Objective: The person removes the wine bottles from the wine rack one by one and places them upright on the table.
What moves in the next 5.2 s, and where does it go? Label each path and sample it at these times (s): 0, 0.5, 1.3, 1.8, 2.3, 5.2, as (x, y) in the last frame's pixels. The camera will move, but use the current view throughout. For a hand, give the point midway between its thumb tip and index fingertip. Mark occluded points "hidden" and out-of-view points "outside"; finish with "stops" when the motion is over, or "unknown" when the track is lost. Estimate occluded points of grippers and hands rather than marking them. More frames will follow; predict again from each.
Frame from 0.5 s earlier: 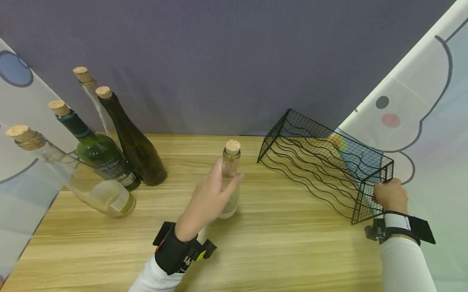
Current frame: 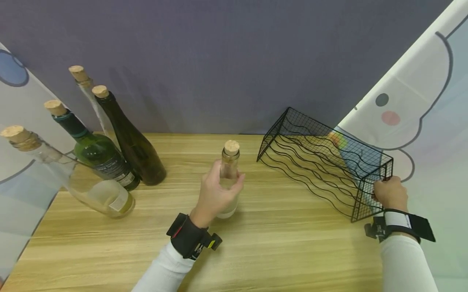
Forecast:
clear glass wine bottle with cork: (228, 184) (228, 184) (213, 179) (200, 176) (184, 172) (119, 165)
left hand: (239, 174) (236, 172) (221, 166) (205, 163) (187, 157) (95, 136)

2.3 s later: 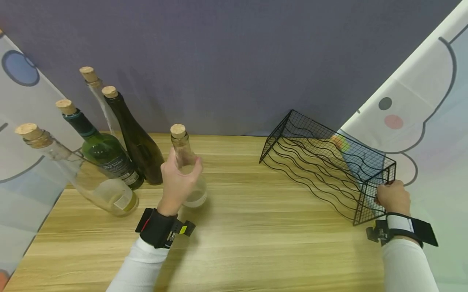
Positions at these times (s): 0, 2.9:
clear glass wine bottle with cork: (189, 172) (126, 164)
left hand: (192, 157) (103, 135)

